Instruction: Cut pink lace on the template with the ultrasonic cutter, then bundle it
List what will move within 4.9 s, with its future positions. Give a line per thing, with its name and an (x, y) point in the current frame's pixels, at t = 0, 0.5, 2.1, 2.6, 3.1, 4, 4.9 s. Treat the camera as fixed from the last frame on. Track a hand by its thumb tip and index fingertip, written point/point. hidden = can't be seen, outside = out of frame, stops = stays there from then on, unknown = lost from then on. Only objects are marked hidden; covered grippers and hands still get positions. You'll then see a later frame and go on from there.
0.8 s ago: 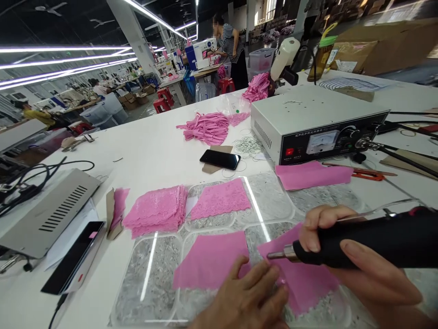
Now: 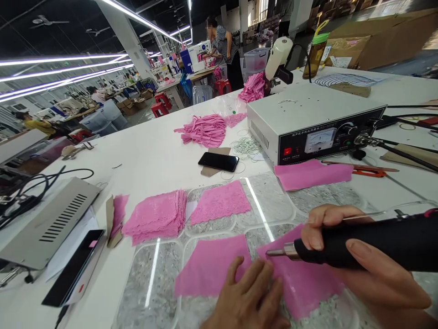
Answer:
black handheld ultrasonic cutter: (366, 244) (353, 246) (350, 247) (355, 248) (355, 250) (370, 249) (386, 249)
left hand: (292, 315)/(282, 284) (298, 323)/(284, 283) (293, 319)/(288, 287) (288, 326)/(299, 317) (289, 328)/(299, 320) outside/(297, 328) outside
right hand: (347, 236)/(331, 227) (331, 237)/(317, 226) (322, 238)/(315, 234) (350, 241)/(333, 234) (337, 246)/(326, 243) (354, 250)/(337, 245) (366, 248)/(346, 242)

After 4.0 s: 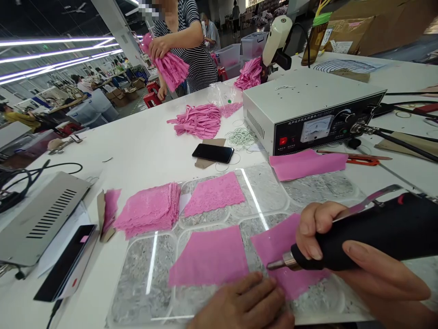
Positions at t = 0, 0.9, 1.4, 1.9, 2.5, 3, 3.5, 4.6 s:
black handheld ultrasonic cutter: (363, 238) (379, 237) outside (436, 206) outside outside (433, 212) (425, 214)
left hand: (283, 318)/(287, 312) (287, 317)/(292, 313) (260, 265)/(263, 250) (265, 268)/(264, 251) (299, 267)/(297, 245) (310, 256)/(309, 236) (310, 257)/(309, 237) (302, 270)/(299, 245)
right hand: (347, 239)/(329, 234) (359, 237)/(338, 231) (410, 192)/(399, 187) (405, 196)/(396, 190) (436, 197)/(432, 189) (429, 200)/(428, 188) (404, 199)/(412, 188) (402, 202)/(407, 192)

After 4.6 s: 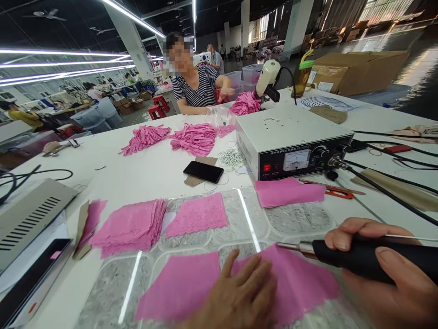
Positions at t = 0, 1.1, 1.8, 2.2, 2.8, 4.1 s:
black handheld ultrasonic cutter: (380, 260) (339, 262) (357, 255) outside (434, 264) outside
left hand: (275, 309)/(275, 279) (242, 305)/(243, 282) (239, 300)/(243, 279) (270, 297)/(272, 270) (266, 289)/(272, 265) (265, 286)/(269, 266)
right hand: (362, 245)/(365, 236) (342, 249)/(329, 238) (336, 236)/(331, 232) (419, 254)/(410, 247) (413, 246)/(398, 241) outside

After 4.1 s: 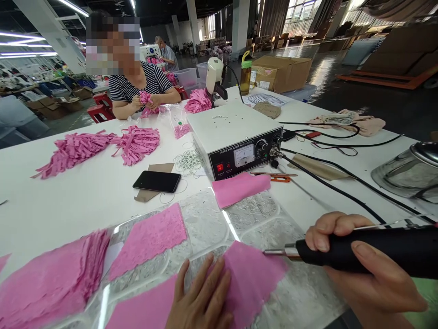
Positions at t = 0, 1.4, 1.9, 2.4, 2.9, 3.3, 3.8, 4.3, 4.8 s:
black handheld ultrasonic cutter: (370, 252) (395, 263) hidden hidden hidden hidden hidden hidden hidden
pink lace panel with lining: (248, 278) (248, 278) (233, 267) (228, 297) outside outside outside (20, 282) (33, 300)
left hand: (227, 301)/(230, 275) (222, 298)/(227, 273) (294, 310)/(276, 298) (222, 268)/(224, 270) outside outside outside outside (129, 283)/(132, 285)
right hand: (352, 236)/(343, 235) (385, 247)/(369, 244) unknown

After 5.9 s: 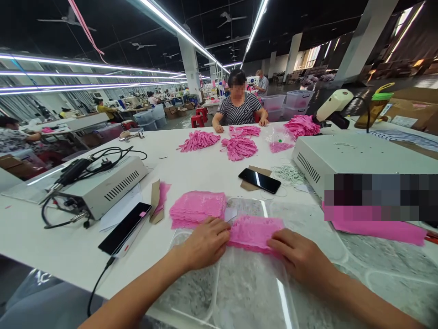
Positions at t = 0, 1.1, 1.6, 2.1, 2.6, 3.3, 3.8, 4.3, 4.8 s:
pink lace piece: (254, 233) (262, 240) (256, 246) (242, 296) (242, 291) stops
pink lace piece: hidden hidden hidden (257, 231) (259, 233) (263, 234) (262, 234) (261, 235) (256, 241)
left hand: (223, 241)/(226, 245) (227, 227)/(225, 233) (216, 270)/(220, 271) (216, 263)/(220, 269) (229, 250)/(226, 256) (228, 244)/(228, 248) (228, 244)/(230, 247) (225, 245)/(228, 249) (225, 249)/(230, 252)
right hand: (279, 245)/(267, 249) (287, 238)/(286, 244) (295, 270)/(292, 280) (253, 256)/(247, 262) (243, 247)/(244, 253) (230, 246)/(231, 250) (230, 244)/(235, 254) (228, 240)/(233, 245) (242, 218)/(247, 226)

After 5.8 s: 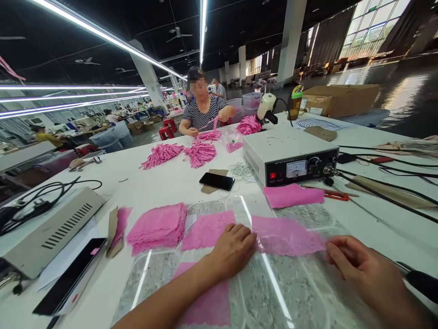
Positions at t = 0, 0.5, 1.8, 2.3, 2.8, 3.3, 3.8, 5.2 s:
pink lace piece: (287, 237) (293, 257) (293, 269) (293, 269) (293, 269) hidden hidden hidden
plain pink fabric piece: (293, 196) (293, 196) (286, 196) (284, 195) (296, 250) (312, 267) (302, 278) (302, 277)
left hand: (256, 247)/(257, 242) (267, 279)/(267, 283) (278, 197)/(275, 192) (275, 190)/(273, 187) (272, 262)/(273, 269) (289, 270)/(297, 283) (326, 260)/(336, 272) (328, 257)/(341, 266)
right hand: (323, 244)/(326, 249) (345, 274)/(352, 285) (284, 201)/(286, 199) (296, 196)/(298, 198) (337, 262)/(322, 262) (370, 280)/(356, 269) (364, 273)/(363, 283) (358, 261)/(350, 267)

